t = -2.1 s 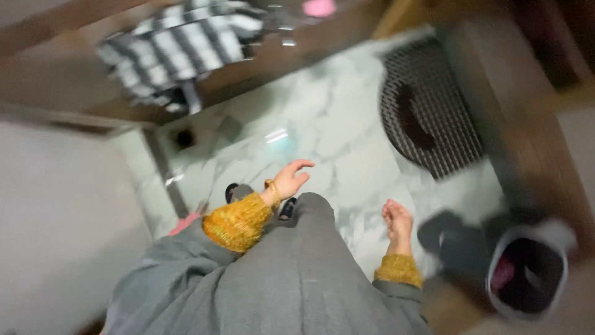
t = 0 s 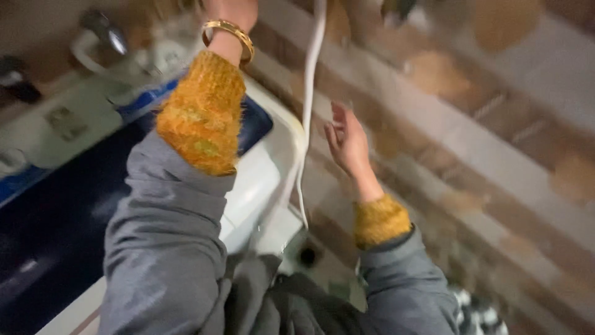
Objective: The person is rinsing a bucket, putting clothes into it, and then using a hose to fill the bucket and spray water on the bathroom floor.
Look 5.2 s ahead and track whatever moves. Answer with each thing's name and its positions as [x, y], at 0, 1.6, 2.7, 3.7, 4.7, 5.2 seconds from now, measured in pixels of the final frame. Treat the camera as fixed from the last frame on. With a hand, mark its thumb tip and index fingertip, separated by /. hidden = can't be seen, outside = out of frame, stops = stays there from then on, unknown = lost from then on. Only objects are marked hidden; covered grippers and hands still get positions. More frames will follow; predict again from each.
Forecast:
white corrugated hose: [310, 84] [306, 188] [293, 238] [303, 314] [286, 313] [286, 276]
black and white striped garment: [476, 315] [476, 315] [476, 315] [476, 315] [476, 315] [447, 302]
left hand: outside [162, 39]/[149, 19] outside outside outside outside
right hand: [330, 124]/[336, 108] [388, 251]/[387, 237] outside/[393, 330] outside outside [431, 295]/[421, 293]

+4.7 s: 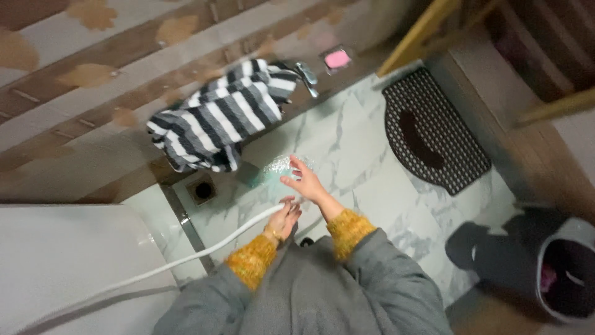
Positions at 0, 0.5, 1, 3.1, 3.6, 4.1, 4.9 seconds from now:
white corrugated hose: [191, 258] [170, 242] [180, 235] hidden [334, 163] [336, 215] [361, 244]
black and white striped garment: [221, 114] [221, 112] [241, 92] [569, 286] [579, 278] stops
left hand: [289, 198]/[294, 193] [251, 204]/[260, 199] [251, 188]/[259, 184] unknown
right hand: [281, 181]/[291, 158] [236, 108]/[239, 113] [265, 108]/[267, 102] [525, 269]/[535, 268] [425, 228]/[420, 222] [405, 215]/[404, 215] outside

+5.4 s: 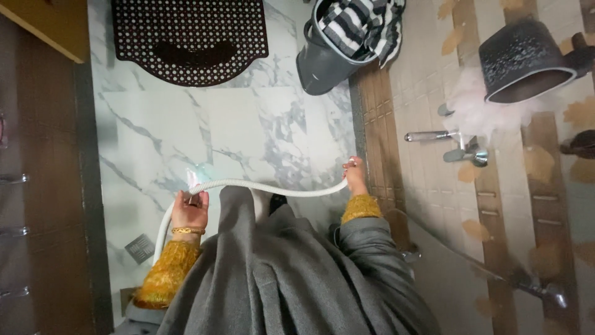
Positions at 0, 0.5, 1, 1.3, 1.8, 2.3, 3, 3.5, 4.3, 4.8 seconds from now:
white corrugated hose: [244, 184] [261, 179] [250, 178] [240, 171] [216, 148] [205, 141] [196, 158] [189, 185] [155, 183] [157, 194]
left hand: [179, 191]/[188, 193] [205, 187]/[208, 188] [199, 193]/[201, 194] [192, 186]/[195, 186] [177, 171]/[181, 169] [164, 162]/[168, 161] [165, 174]/[170, 172] [180, 189]/[183, 187] [153, 170]/[155, 166] [157, 172]/[160, 170]
right hand: [350, 162]/[351, 159] [351, 151]/[350, 149] [338, 131]/[336, 129] [332, 100]/[330, 97] [323, 42]/[323, 40] [316, 40]/[316, 39] [295, 82]/[292, 82] [263, 71]/[260, 72] outside [166, 6]/[166, 10]

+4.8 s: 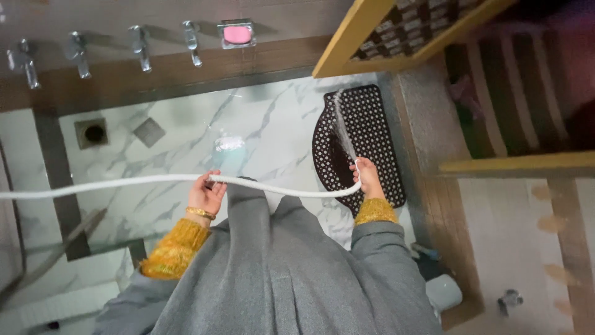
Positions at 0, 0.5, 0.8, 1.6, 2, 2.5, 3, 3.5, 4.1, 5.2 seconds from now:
white corrugated hose: [186, 178] [187, 180] [186, 183] [197, 213] [200, 204] [178, 235] [140, 270] [132, 284] [126, 313] [121, 280]
left hand: [208, 174]/[212, 174] [268, 203]/[266, 196] [279, 227]/[280, 221] [272, 267]/[276, 259] [274, 272]/[275, 262] [301, 276]/[299, 266] [300, 301]/[295, 295] [303, 304]/[299, 296] [308, 314]/[304, 304] [302, 314]/[299, 302]
right hand: [358, 161]/[356, 159] [340, 147]/[336, 147] [328, 159]/[327, 162] [304, 185]/[303, 186] [276, 190]/[275, 191] [256, 217]/[258, 220] [254, 263]/[255, 263] [252, 281]/[253, 280] [236, 312]/[234, 308] [235, 271]/[235, 268]

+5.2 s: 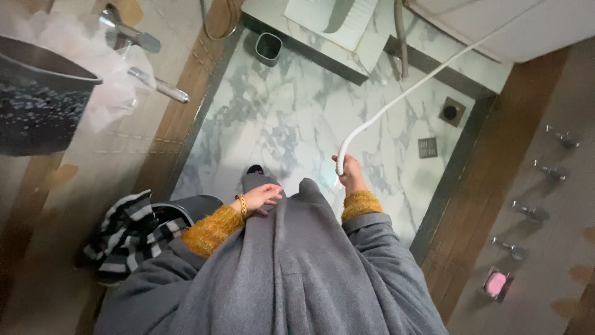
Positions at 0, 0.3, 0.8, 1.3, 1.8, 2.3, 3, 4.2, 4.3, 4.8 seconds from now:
white corrugated hose: [414, 88] [394, 114] [399, 126] [389, 134] [411, 155] [406, 127] [410, 108] [412, 103] [417, 107] [419, 121]
left hand: [278, 189]/[281, 188] [288, 191]/[290, 191] [298, 192]/[299, 191] [301, 190]/[302, 189] [308, 171]/[311, 171] [304, 123]/[308, 125] [342, 97]/[341, 103] [371, 91]/[365, 100] [372, 93]/[366, 102] [385, 99]/[376, 108]
right hand: [337, 155]/[337, 155] [351, 174]/[348, 173] [362, 179]/[360, 175] [368, 202]/[366, 199] [396, 234]/[394, 233] [385, 210]/[384, 209] [406, 188]/[404, 187] [412, 173]/[411, 173] [412, 175]/[411, 174] [408, 195]/[406, 193]

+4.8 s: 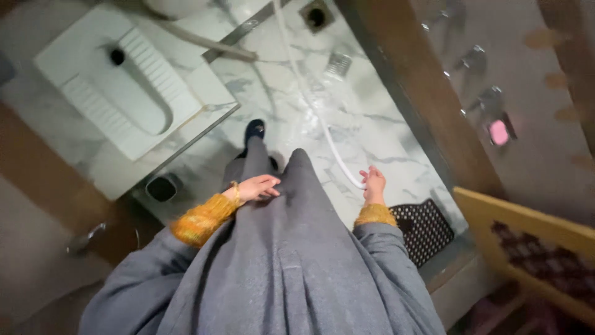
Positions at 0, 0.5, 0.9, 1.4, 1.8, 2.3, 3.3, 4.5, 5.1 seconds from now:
white corrugated hose: [311, 104] [292, 114] [312, 106] [313, 110] [282, 105] [286, 90] [270, 93] [276, 95] [304, 89]
left hand: [276, 180]/[279, 182] [274, 177]/[277, 178] [273, 176]/[276, 177] [266, 177]/[271, 178] [262, 180]/[266, 179] [254, 180]/[259, 179] [248, 183]/[252, 182] [241, 182]/[247, 181] [251, 179]/[256, 178]
right hand: [373, 168]/[371, 166] [380, 202]/[378, 200] [394, 192]/[389, 190] [379, 183]/[374, 182] [355, 170]/[350, 169] [326, 146]/[322, 146] [318, 148]/[314, 148] [344, 152]/[341, 150] [366, 152]/[363, 148]

